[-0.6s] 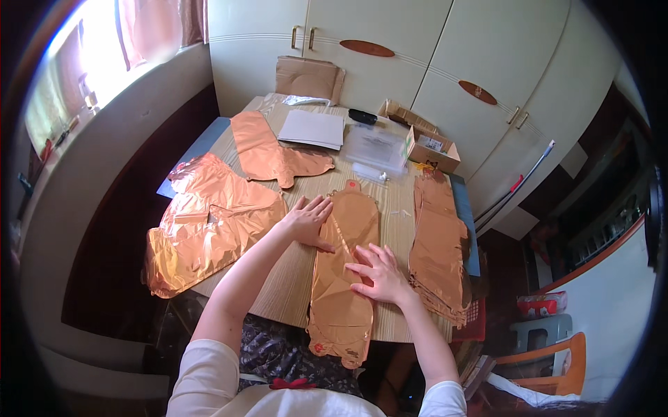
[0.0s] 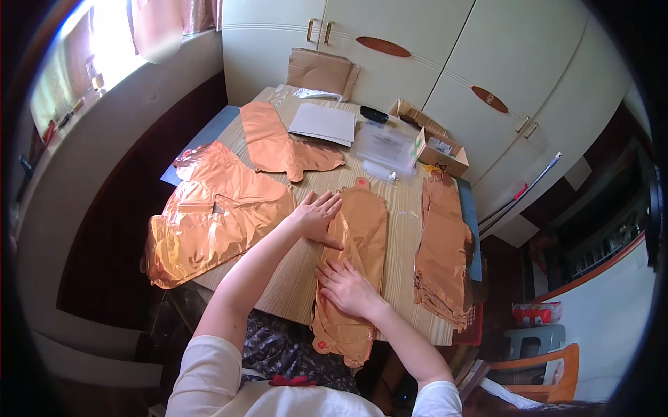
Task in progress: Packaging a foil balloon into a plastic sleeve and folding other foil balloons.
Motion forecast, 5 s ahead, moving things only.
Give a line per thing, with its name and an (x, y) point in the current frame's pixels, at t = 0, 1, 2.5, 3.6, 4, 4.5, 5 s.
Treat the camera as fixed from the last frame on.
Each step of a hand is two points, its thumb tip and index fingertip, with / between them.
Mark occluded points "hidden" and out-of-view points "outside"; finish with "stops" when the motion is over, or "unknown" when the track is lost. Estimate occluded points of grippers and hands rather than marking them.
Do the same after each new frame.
right hand: (322, 291)/(319, 271) (335, 296)/(330, 276) (350, 287)/(345, 272) (386, 283)/(392, 267) (371, 355)/(362, 357) (367, 347)/(362, 354) (370, 324)/(371, 315)

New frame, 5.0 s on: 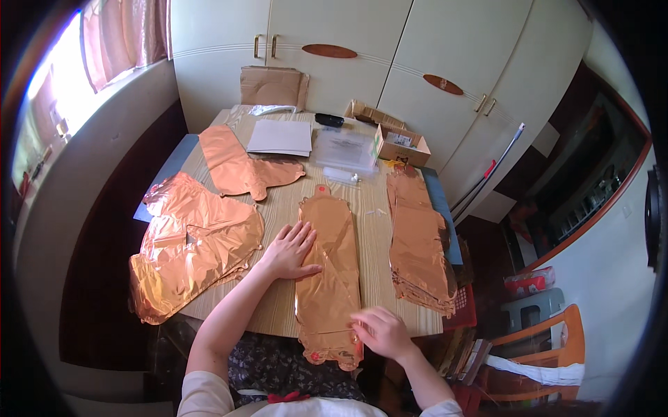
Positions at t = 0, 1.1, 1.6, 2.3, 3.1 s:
folded rose-gold foil balloon: (329, 275) (328, 273) (328, 275) (328, 275) (326, 261)
left hand: (321, 268)/(312, 229) (311, 232)/(302, 202) (300, 311)/(300, 257) (305, 214)/(301, 196) (309, 148)/(306, 145)
right hand: (356, 327)/(356, 317) (326, 301)/(316, 286) (325, 301)/(314, 287) (326, 303)/(316, 286) (321, 314)/(312, 285)

